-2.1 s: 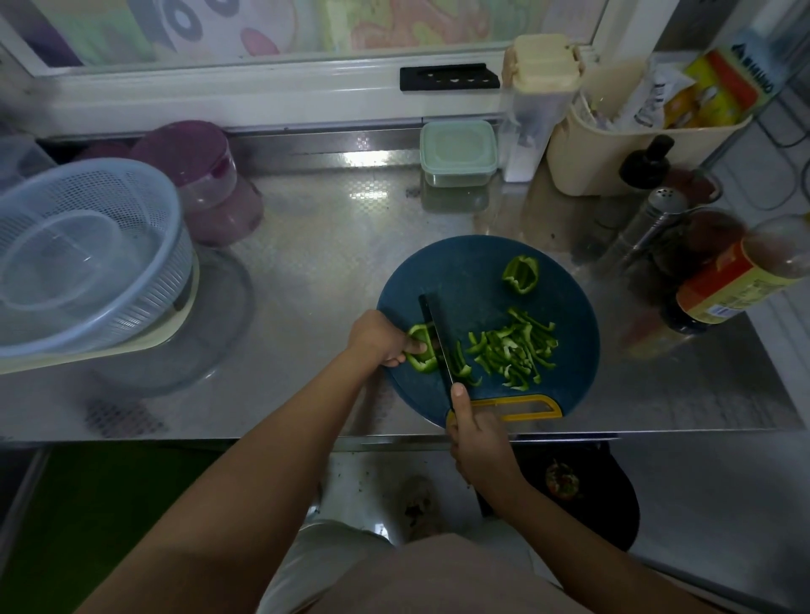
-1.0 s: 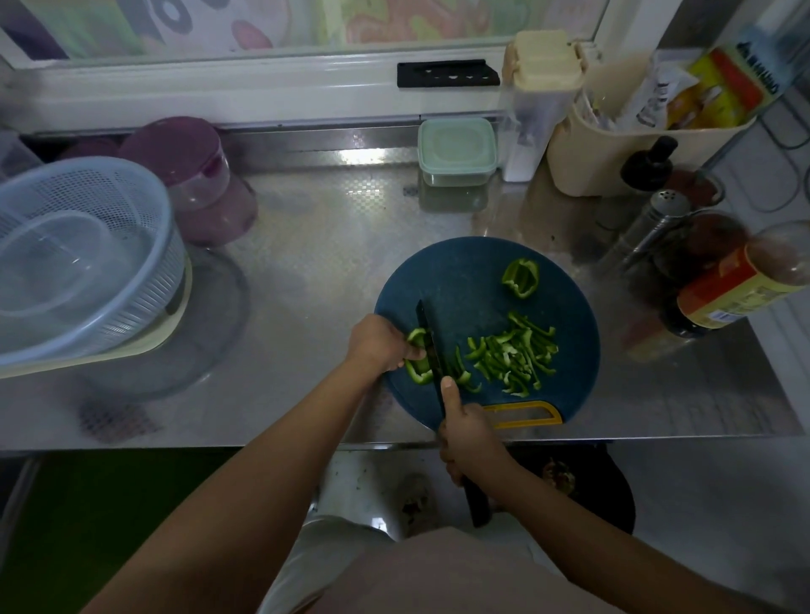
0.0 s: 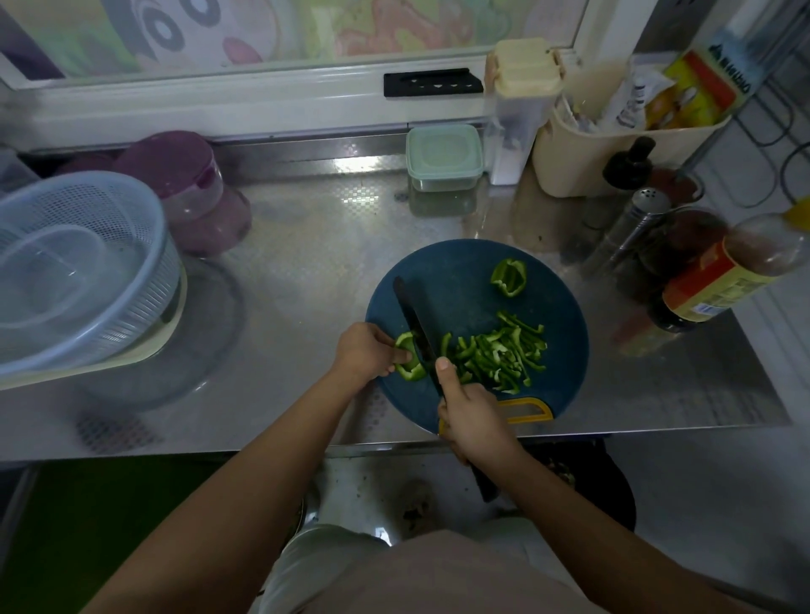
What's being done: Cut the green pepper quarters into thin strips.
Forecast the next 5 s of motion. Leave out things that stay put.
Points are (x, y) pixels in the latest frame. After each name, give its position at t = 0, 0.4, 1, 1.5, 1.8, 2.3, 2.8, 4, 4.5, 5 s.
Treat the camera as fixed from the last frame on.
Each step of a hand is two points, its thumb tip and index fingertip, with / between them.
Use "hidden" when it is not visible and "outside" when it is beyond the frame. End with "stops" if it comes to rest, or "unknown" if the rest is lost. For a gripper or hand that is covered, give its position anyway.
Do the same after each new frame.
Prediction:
black kitchen knife: (434, 375) (433, 379) (435, 377) (433, 372) (434, 374) (434, 383) (441, 381) (436, 394) (436, 398) (428, 393)
right hand: (439, 357)/(462, 423) (434, 355)/(452, 412) (435, 351)/(448, 410) (430, 338)/(438, 389) (430, 340)/(435, 391) (433, 349)/(435, 401) (436, 338)/(438, 389) (433, 362)/(439, 419) (432, 373)/(437, 428) (427, 373)/(424, 424)

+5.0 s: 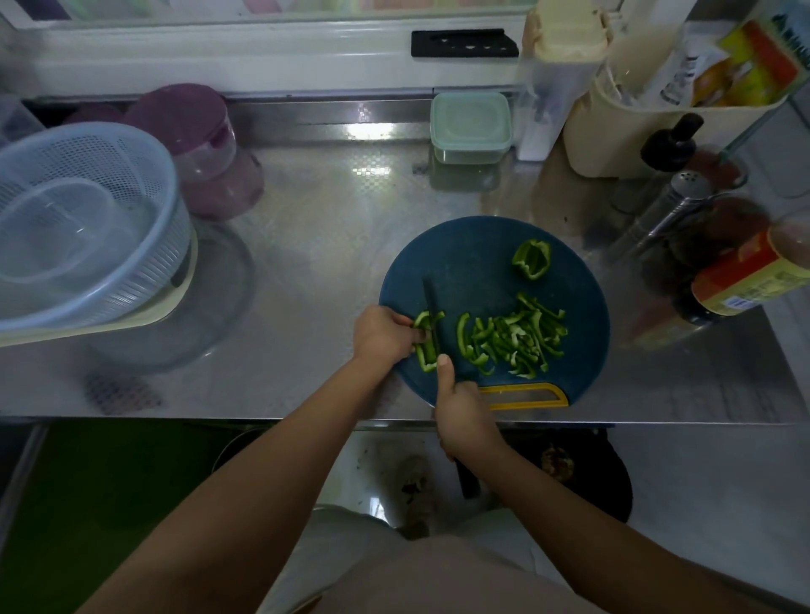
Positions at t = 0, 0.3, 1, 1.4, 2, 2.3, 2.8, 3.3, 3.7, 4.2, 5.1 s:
black kitchen knife: (443, 372) (442, 357) (487, 369) (457, 361) (453, 364) (457, 362) (456, 352) (455, 347) (456, 346) (457, 354) (456, 366)
left hand: (427, 335)/(420, 336) (422, 335)/(410, 332) (426, 342)/(415, 335) (430, 336)/(420, 336) (430, 333)/(422, 336) (428, 336)/(422, 334) (425, 338)/(421, 334) (425, 338)/(420, 335) (437, 347)/(423, 334) (450, 353)/(420, 328) (450, 368)/(425, 330)
right hand: (443, 353)/(438, 404) (448, 340)/(446, 387) (489, 341)/(486, 399) (460, 341)/(480, 407) (455, 344)/(473, 405) (460, 341)/(471, 401) (451, 321)/(464, 379) (446, 317)/(463, 367) (449, 318)/(468, 369) (457, 334)/(464, 382) (457, 353)/(470, 407)

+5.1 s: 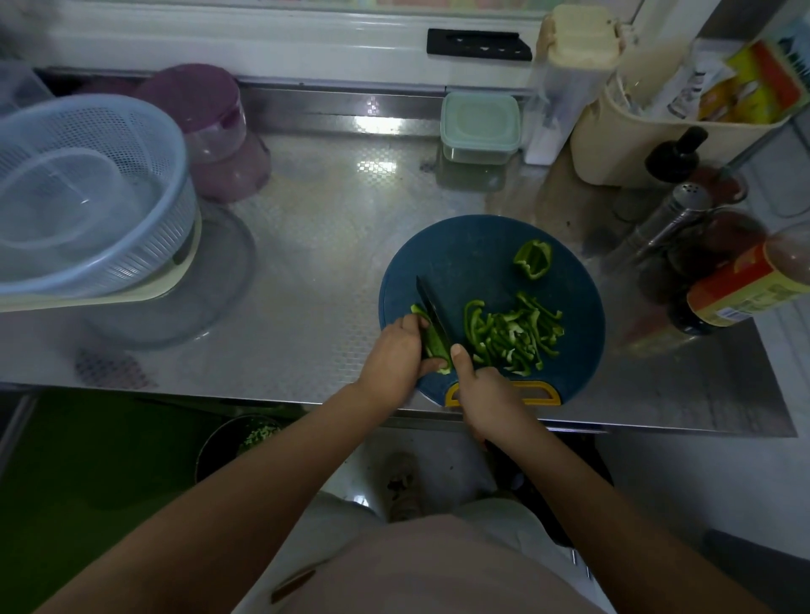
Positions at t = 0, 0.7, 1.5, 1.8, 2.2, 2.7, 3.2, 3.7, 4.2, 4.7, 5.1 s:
black kitchen knife: (453, 358) (446, 357) (452, 349) (446, 352) (445, 344) (442, 337) (444, 338) (448, 336) (452, 336) (459, 346) (459, 351)
left hand: (446, 361)/(424, 322) (442, 353)/(425, 318) (443, 366)/(422, 340) (441, 359)/(419, 349) (440, 359)/(422, 343) (439, 360)/(420, 341) (440, 363)/(421, 338) stops
right hand: (454, 346)/(464, 399) (444, 350)/(448, 380) (452, 342)/(478, 401) (442, 347)/(465, 405) (444, 343)/(474, 392) (440, 340)/(479, 388) (443, 335)/(482, 380) (447, 331)/(480, 379) (455, 330)/(465, 360) (458, 340)/(482, 386) (460, 342)/(474, 377)

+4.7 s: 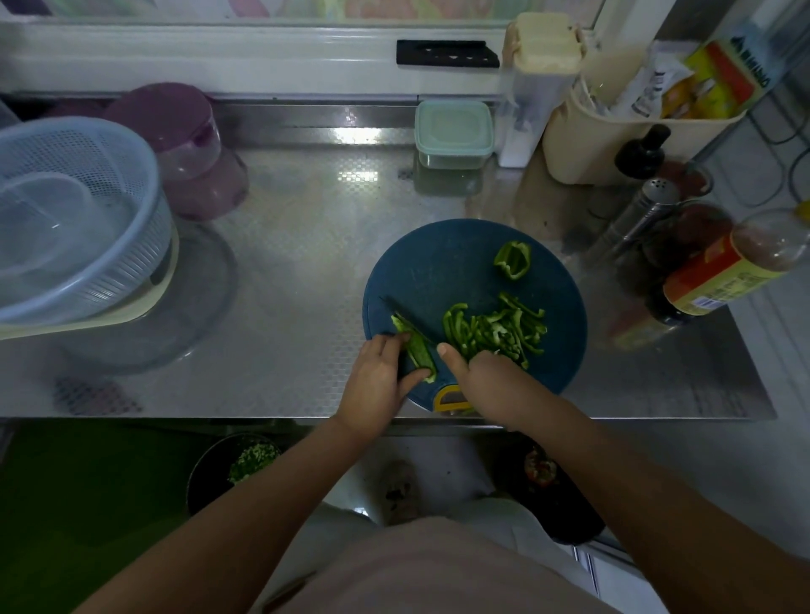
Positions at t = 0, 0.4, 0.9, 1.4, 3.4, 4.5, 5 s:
black kitchen knife: (443, 351) (443, 356) (440, 362) (437, 367) (436, 371) (435, 377) (453, 376)
left hand: (425, 374)/(406, 339) (433, 376)/(405, 340) (430, 380)/(404, 340) (427, 381)/(403, 341) (430, 373)/(406, 352) (417, 374)/(404, 358) (434, 370)/(408, 335)
right hand: (442, 344)/(469, 389) (444, 346)/(460, 380) (438, 347)/(449, 403) (437, 355)/(450, 413) (424, 466)/(439, 407) (432, 379)/(451, 411) (458, 361)/(452, 406)

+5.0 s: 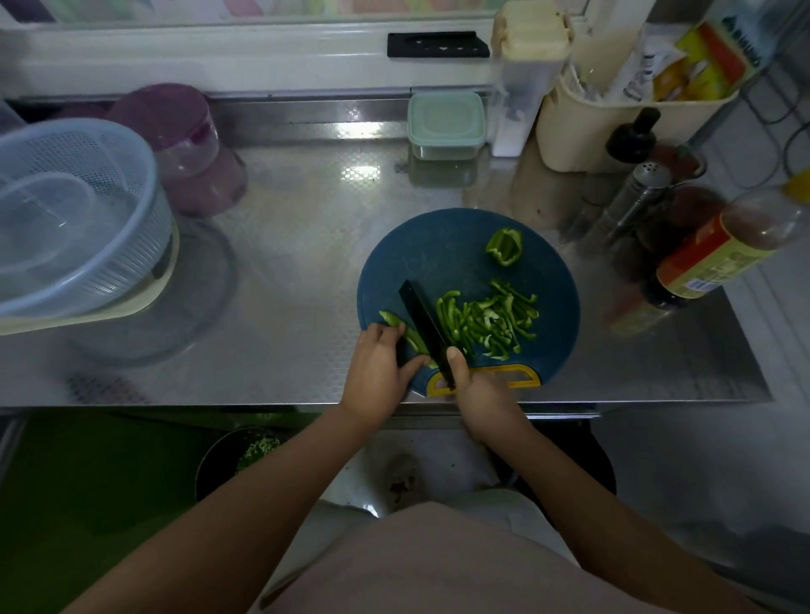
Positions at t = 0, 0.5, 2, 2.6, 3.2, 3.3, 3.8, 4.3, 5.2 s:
black kitchen knife: (444, 361) (426, 356) (424, 350) (432, 330) (426, 326) (433, 320) (441, 323) (435, 337) (433, 353)
green pepper quarter: (410, 338) (400, 332) (397, 333) (410, 330) (402, 319) (408, 323) (404, 313) stops
left hand: (426, 356)/(401, 323) (414, 357)/(403, 343) (410, 358)/(401, 351) (424, 352)/(402, 322) (414, 333)/(394, 315) (422, 336)/(394, 315) (411, 322)/(402, 304) (427, 338)/(412, 311) (408, 337)/(409, 330)
right hand: (448, 346)/(445, 391) (418, 350)/(434, 384) (414, 345)/(433, 381) (438, 316)/(455, 368) (418, 313)/(439, 359) (432, 303)/(446, 358) (445, 309)/(462, 359) (437, 325)/(461, 380) (433, 353)/(446, 393)

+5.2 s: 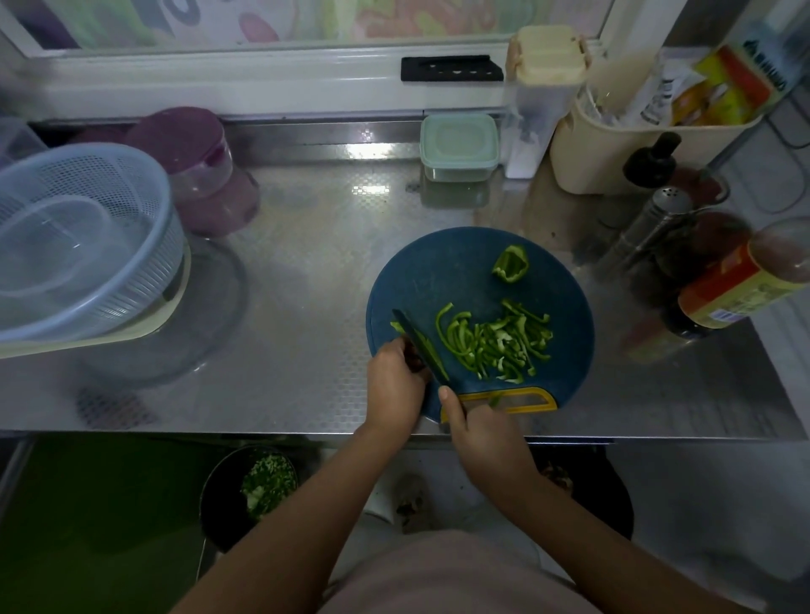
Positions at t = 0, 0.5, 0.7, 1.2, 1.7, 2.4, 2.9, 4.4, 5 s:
black kitchen knife: (445, 385) (441, 380) (437, 376) (441, 356) (459, 365) (469, 356) (461, 366) (442, 359) (455, 353)
left hand: (420, 365)/(420, 358) (422, 367)/(422, 361) (417, 368)/(423, 358) (428, 363)/(417, 332) (443, 357)/(416, 336) (446, 360)/(414, 337) (447, 362)/(415, 337) (433, 352)/(409, 331) (418, 337)/(421, 337)
right hand: (446, 386)/(459, 427) (439, 487)/(438, 415) (441, 375)/(442, 405) (443, 352)/(462, 401) (465, 356)/(470, 407) (473, 338)/(487, 396) (461, 351)/(489, 408) (440, 351)/(453, 396) (457, 343)/(481, 398)

